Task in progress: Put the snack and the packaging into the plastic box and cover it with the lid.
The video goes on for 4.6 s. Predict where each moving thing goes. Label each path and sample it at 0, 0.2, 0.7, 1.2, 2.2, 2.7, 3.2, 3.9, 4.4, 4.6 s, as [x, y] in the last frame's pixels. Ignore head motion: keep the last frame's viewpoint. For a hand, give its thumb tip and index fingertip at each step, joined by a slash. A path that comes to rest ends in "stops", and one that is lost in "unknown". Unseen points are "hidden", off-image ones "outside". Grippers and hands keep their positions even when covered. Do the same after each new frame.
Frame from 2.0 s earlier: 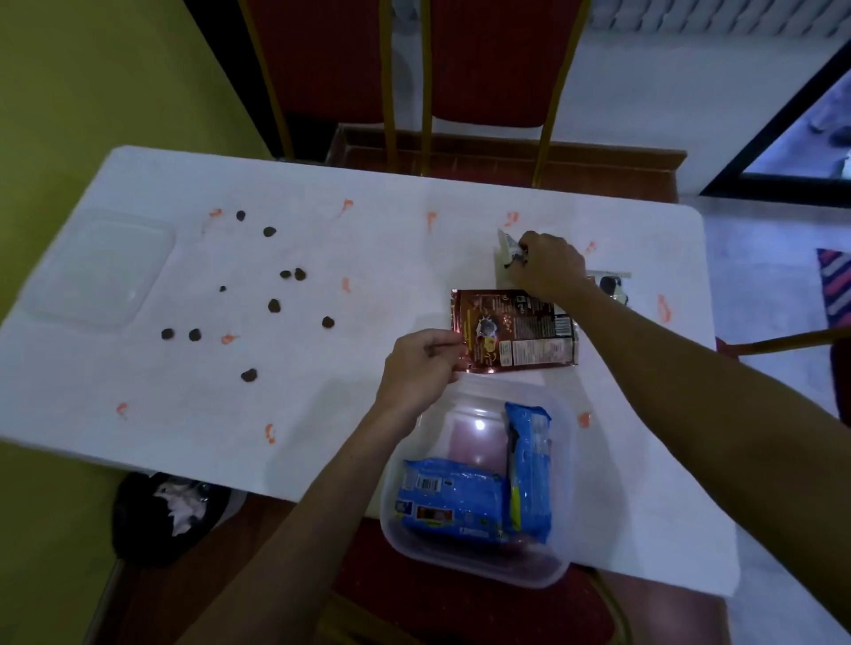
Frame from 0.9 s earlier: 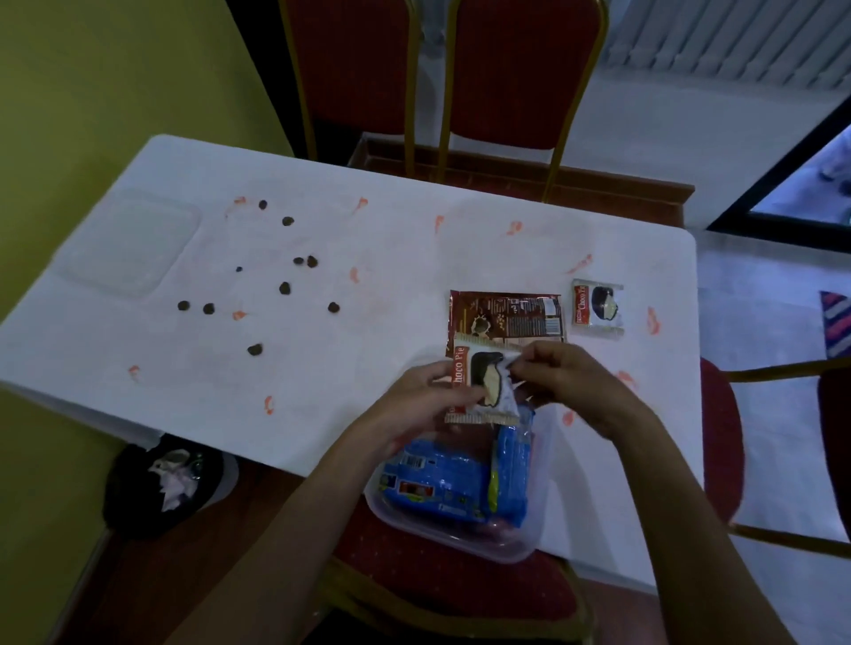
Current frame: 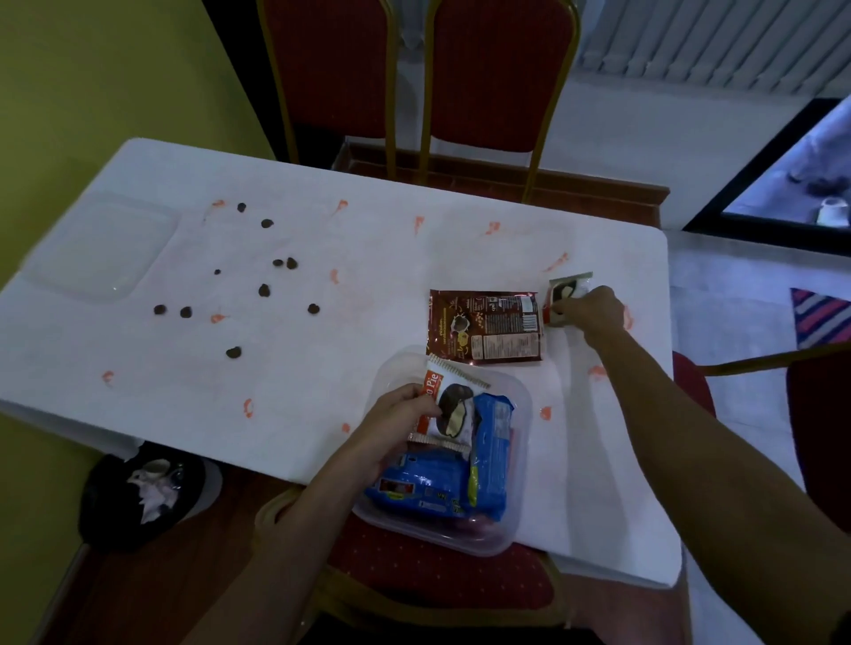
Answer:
white Choco Pie packet: [449, 406] [461, 408] [457, 428] [429, 433] [418, 412] [418, 411] [428, 442] [419, 463] stops
white Choco Pie packet: [568, 298] [568, 286] [517, 377] [465, 423] [446, 430] [450, 430] [456, 435] [456, 435] [456, 435] hidden
brown Koko Krunch packet: [485, 327] [485, 327] [485, 327] [485, 327] [485, 327] [485, 327] [479, 329] [483, 295] [426, 346] [440, 367]
left hand: [439, 412]/[448, 399] [448, 409]/[457, 397] [453, 412]/[447, 401] [425, 412]/[424, 404] [427, 441]/[434, 391] [433, 425]/[441, 418] [429, 387]/[439, 370] [427, 370]/[431, 351] [441, 375]/[432, 337] [444, 401]/[433, 357]
right hand: [556, 307]/[572, 308] [558, 297]/[570, 301] [505, 387]/[513, 380] [464, 429]/[483, 403] [456, 424]/[454, 412] [456, 394]/[460, 374] [524, 344]/[531, 355] [556, 336]/[537, 326] [477, 413]/[446, 418] [469, 424]/[447, 432]

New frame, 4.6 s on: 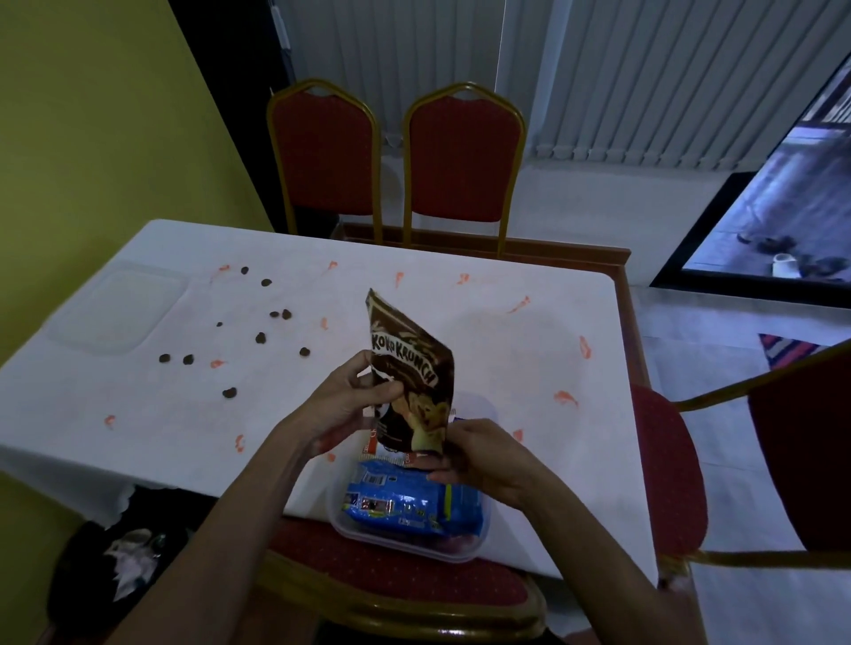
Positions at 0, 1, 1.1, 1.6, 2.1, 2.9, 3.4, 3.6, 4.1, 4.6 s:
brown Koko Krunch packet: [411, 382] [433, 448] [432, 450] [430, 447] [427, 452] [415, 449] [424, 453] stops
left hand: [407, 396]/[402, 370] [446, 494]/[441, 421] [440, 494]/[441, 418] [447, 466]/[442, 419] [436, 463]/[423, 412] [405, 441]/[393, 398] [243, 421]/[244, 398] [162, 421]/[171, 403] [15, 419]/[34, 407] [20, 379]/[39, 373]
right hand: [436, 429]/[418, 439] [470, 426]/[479, 428] [470, 433]/[481, 426] [452, 489]/[472, 451] [473, 478]/[477, 460] [428, 438]/[431, 436] [273, 428]/[274, 424] [191, 430]/[190, 429] [59, 414]/[60, 413] [65, 358]/[80, 347]

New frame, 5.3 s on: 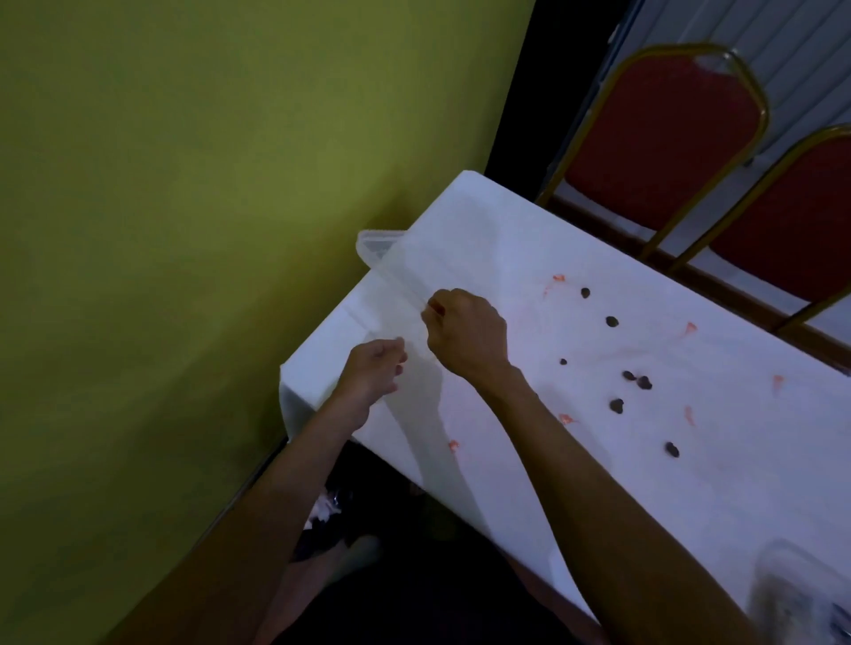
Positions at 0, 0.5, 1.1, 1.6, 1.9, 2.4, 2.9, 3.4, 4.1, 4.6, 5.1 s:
clear plastic lid: [406, 279] [496, 369] outside outside outside outside outside outside outside outside outside
clear plastic box with blue snack packs: [804, 598] [804, 598] [804, 598] [804, 598] [804, 598] [804, 598] [804, 598] [804, 598] [804, 598] outside outside
left hand: [400, 338]/[403, 349] [440, 383]/[445, 397] [754, 546]/[736, 555] outside outside outside outside outside outside outside outside
right hand: [435, 306]/[438, 318] [573, 452]/[563, 471] outside outside outside outside outside outside outside outside outside

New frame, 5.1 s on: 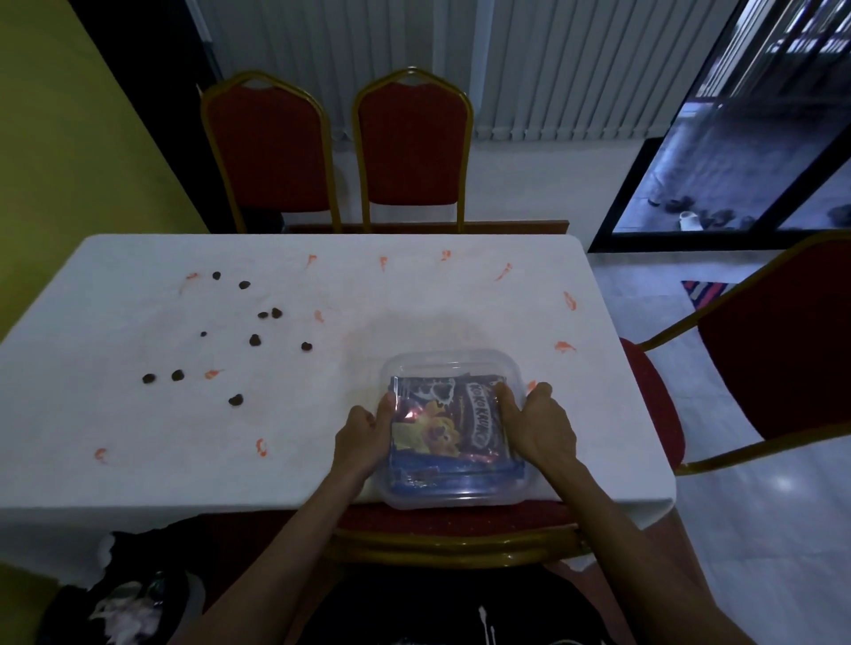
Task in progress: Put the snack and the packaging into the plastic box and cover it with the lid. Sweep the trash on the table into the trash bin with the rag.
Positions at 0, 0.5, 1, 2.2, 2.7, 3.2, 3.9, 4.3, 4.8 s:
brown Koko Krunch packet: [447, 418] [347, 392] [173, 348] [84, 251] stops
clear plastic lid: [451, 424] [345, 393] [154, 347] [76, 249] stops
clear plastic box with blue snack packs: [451, 432] [352, 404] [169, 365] [86, 264] [79, 262] stops
red rag: hidden [479, 442] [479, 442] [479, 442] [479, 442] [479, 442] [471, 450] [358, 415] [362, 409]
left hand: [392, 393]/[383, 424] [273, 358]/[281, 398] [82, 315]/[104, 356] [14, 251]/[19, 258] [27, 319]/[10, 322] [185, 363]/[180, 349] [313, 403]/[312, 395] [280, 410]/[278, 399] [198, 428]/[173, 415]
right hand: [499, 383]/[528, 398] [389, 341]/[419, 360] [180, 313]/[226, 322] [104, 239]/[140, 248] [96, 276]/[127, 284] [193, 343]/[207, 329] [433, 438]/[482, 410] [357, 386]/[367, 378] [335, 395]/[358, 373]

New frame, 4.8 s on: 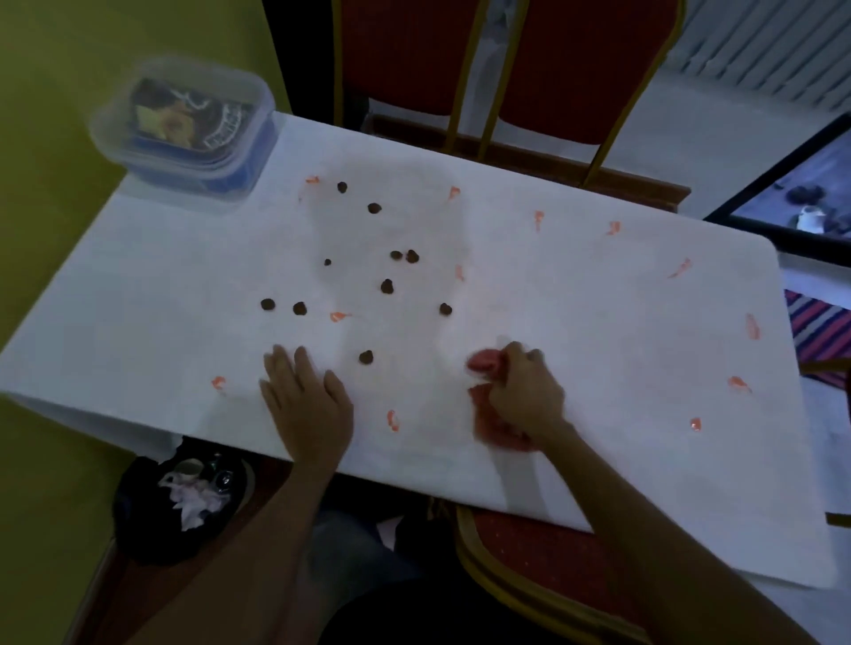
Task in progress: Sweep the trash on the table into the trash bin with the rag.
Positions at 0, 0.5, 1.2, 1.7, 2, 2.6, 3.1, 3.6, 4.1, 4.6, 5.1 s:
red rag: [497, 398] [412, 333] [327, 311] [404, 252] [306, 271] [311, 238] [312, 204] [324, 255] [244, 312] [208, 293] [194, 349]
brown cereal pieces: [368, 275] [368, 275] [356, 274] [349, 295] [309, 316] [314, 315] [325, 312] [288, 336] [222, 347] [229, 353] [201, 343]
left hand: [326, 380]/[299, 357] [323, 375]/[293, 352] [319, 365]/[303, 354] [243, 332]/[222, 310] [205, 315]/[184, 295] [201, 310]/[183, 291] [197, 308]/[188, 290] [157, 330]/[157, 307] [146, 336]/[150, 316] [127, 334]/[123, 316] [132, 353]/[121, 320]
right hand: [483, 383]/[508, 361] [403, 315]/[411, 308] [333, 332]/[354, 311] [420, 262]/[435, 250] [330, 284]/[326, 266] [334, 243]/[327, 229] [335, 221]/[331, 208] [339, 272]/[342, 253] [253, 325]/[263, 312] [217, 305]/[225, 292] [191, 353]/[211, 336]

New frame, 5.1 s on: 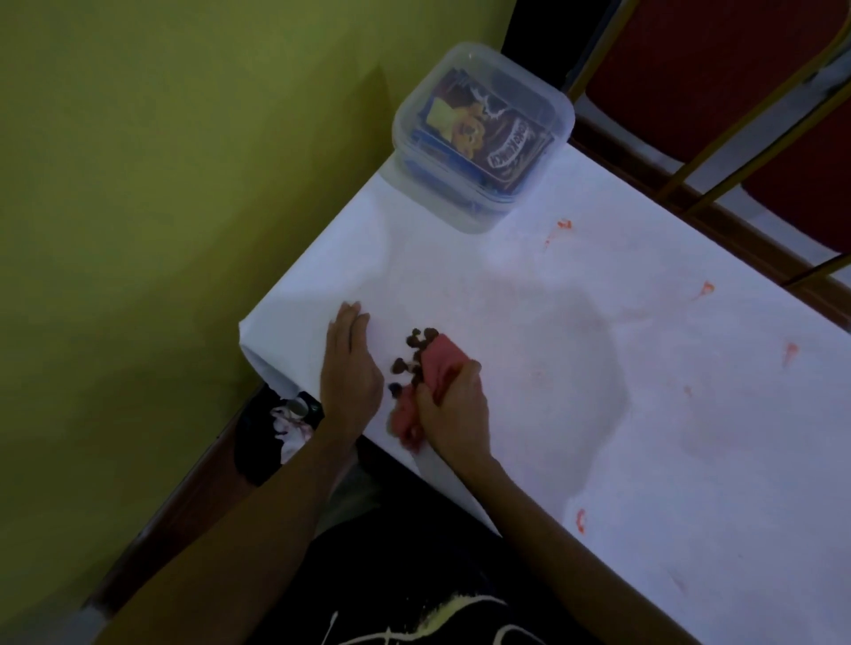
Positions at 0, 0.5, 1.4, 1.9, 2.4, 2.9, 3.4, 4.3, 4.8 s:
red rag: [428, 383] [473, 308] [456, 321] stops
trash bin with black liner: [279, 432] [279, 432] [279, 432] [279, 432] [279, 432] [277, 448] [255, 510] outside [190, 596]
brown cereal pieces: [411, 358] [374, 338] stops
left hand: [359, 353]/[359, 317] [350, 360]/[349, 308] [276, 439]/[287, 425] [212, 582]/[231, 552] [243, 565]/[260, 549] [284, 497]/[294, 493] [279, 545]/[279, 540] outside outside
right hand: [424, 386]/[448, 377] [467, 312]/[486, 302] [407, 400]/[407, 373] [311, 559]/[313, 544] [295, 523]/[304, 530] [325, 436]/[346, 422] [306, 487]/[307, 480] [227, 644]/[208, 576] [280, 519]/[284, 493]

